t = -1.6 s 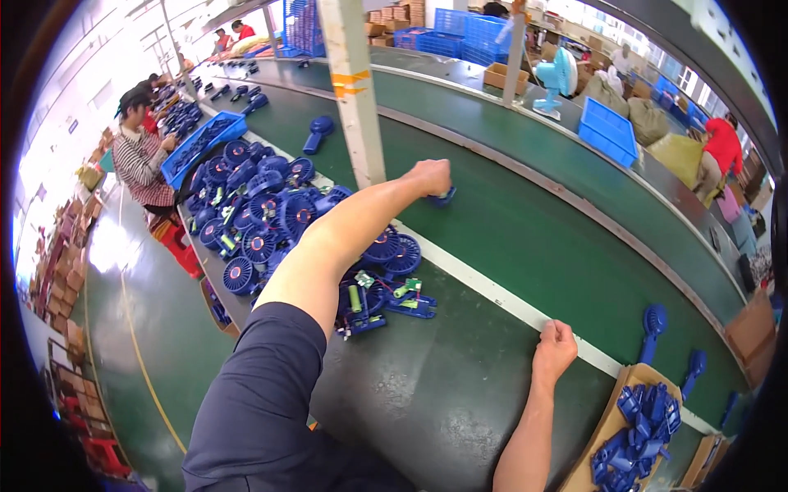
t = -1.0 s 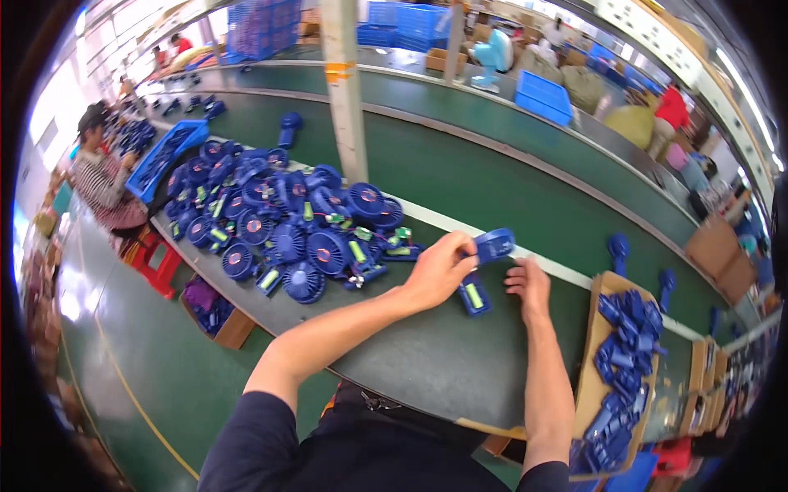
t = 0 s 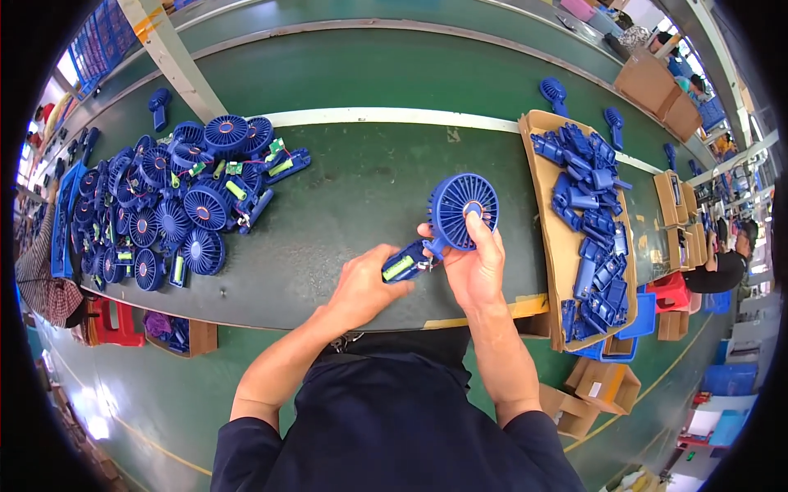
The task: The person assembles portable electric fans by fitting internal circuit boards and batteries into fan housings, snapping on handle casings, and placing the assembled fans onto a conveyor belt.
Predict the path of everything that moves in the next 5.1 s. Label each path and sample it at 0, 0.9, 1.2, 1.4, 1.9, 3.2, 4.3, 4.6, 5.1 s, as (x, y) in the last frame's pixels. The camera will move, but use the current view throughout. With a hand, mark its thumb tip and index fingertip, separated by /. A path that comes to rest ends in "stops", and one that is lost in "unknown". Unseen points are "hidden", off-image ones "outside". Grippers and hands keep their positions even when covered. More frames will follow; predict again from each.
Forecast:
blue handheld fan: (453, 223) (431, 267) (427, 264) (421, 271) (422, 285) (391, 260) (402, 265) stops
left hand: (405, 287)/(394, 248) (407, 281)/(405, 265) (412, 289)/(418, 298) (410, 297)/(418, 308) (417, 310)/(428, 316) (393, 282)/(409, 286) (400, 290)/(411, 299) (398, 287)/(418, 293) (399, 287)/(421, 294)
right hand: (474, 213)/(453, 200) (433, 281)/(463, 234) (423, 270)/(440, 229) (416, 282)/(431, 235) (414, 293)/(431, 240) (414, 303)/(414, 277) (423, 313)/(418, 307) (423, 307)/(423, 301) (432, 302)/(428, 296)

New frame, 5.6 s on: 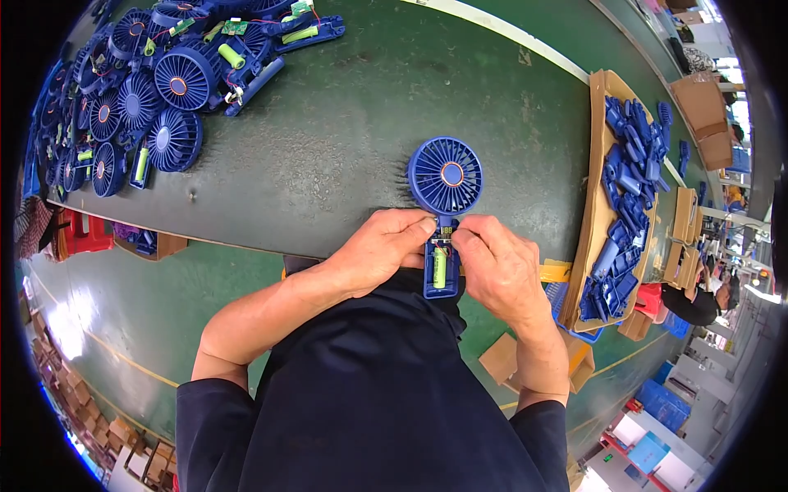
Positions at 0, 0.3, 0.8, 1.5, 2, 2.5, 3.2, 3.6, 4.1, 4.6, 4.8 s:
blue handheld fan: (445, 194) (439, 193) (428, 181) (417, 165) (428, 170) (411, 162) (415, 166) (412, 167) (424, 170) stops
blue handle cover: hidden hidden hidden hidden hidden (613, 189) (553, 193) (492, 204) (490, 199) (460, 231) (452, 225)
left hand: (431, 219)/(449, 233) (435, 218)/(448, 231) (432, 215)/(442, 219) (418, 199)/(436, 198) (425, 201)/(437, 206) (411, 186)/(425, 195) (415, 191)/(430, 196) (416, 195)/(431, 200) (420, 190)/(446, 198) (404, 182)/(452, 193) (407, 185)/(452, 196)
right hand: (466, 249)/(462, 236) (458, 246)/(453, 234) (436, 247)/(446, 237) (457, 220)/(447, 190) (447, 242)/(457, 216) (614, 212)/(621, 202) (556, 218)/(564, 198) (511, 215)/(528, 194) (484, 219)/(507, 192) (453, 248)/(478, 219) (447, 242)/(470, 213)

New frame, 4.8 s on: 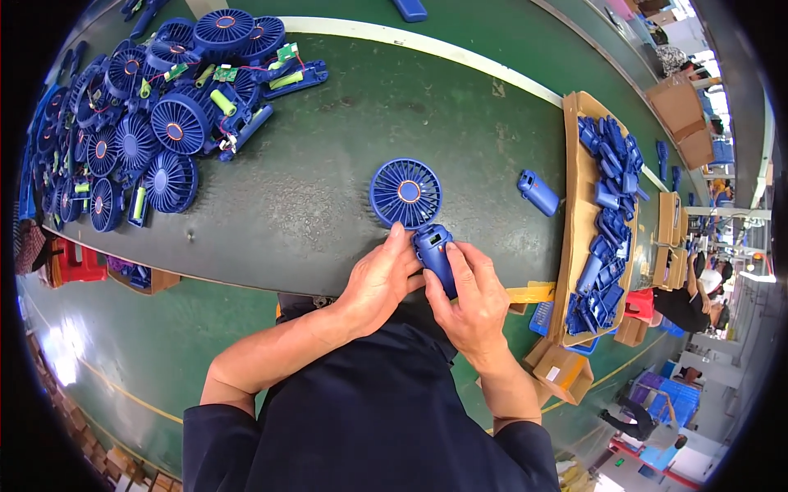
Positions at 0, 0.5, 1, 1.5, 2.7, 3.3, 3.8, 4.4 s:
blue handheld fan: (410, 208) (406, 207) (424, 217) (446, 229) (528, 62) (580, 46) stops
blue handle cover: (436, 257) (430, 255) (442, 271) (448, 284) (534, 87) (611, 92) stops
blue fan with open handle: (224, 30) (224, 30) (224, 30) (224, 30) (224, 30) (224, 30) (252, 39) outside
left hand: (392, 222)/(435, 230) (398, 225)/(436, 234) (411, 244)/(435, 239) (421, 255)/(437, 253) (422, 250)/(430, 232) (404, 257)/(412, 236) (246, 57)/(238, 6) unknown
right hand: (433, 273)/(452, 244) (431, 275)/(445, 248) (440, 283)/(443, 276) (440, 270)/(438, 280) (535, 79)/(534, 91) (445, 177)/(444, 160) (440, 214)/(438, 207) (440, 218)/(440, 208)

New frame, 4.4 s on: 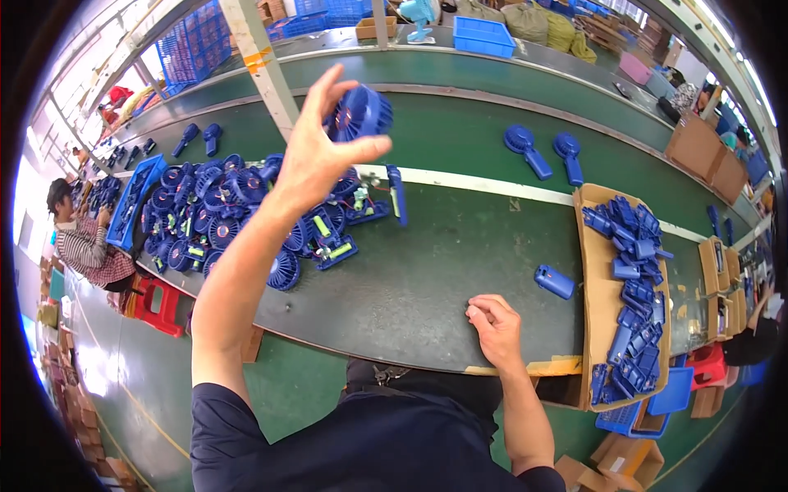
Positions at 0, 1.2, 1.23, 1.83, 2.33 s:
blue fan with open handle: (361, 119) (523, 310) (526, 312) (469, 376) (487, 330)
left hand: (386, 148)/(341, 73) (453, 330)/(464, 313) (450, 331)/(466, 316) (462, 341)/(466, 328) (465, 360)/(470, 349)
right hand: (472, 310)/(472, 303) (529, 319)/(532, 298) (534, 321)/(535, 299) (461, 408)/(499, 335) (482, 338)/(508, 296)

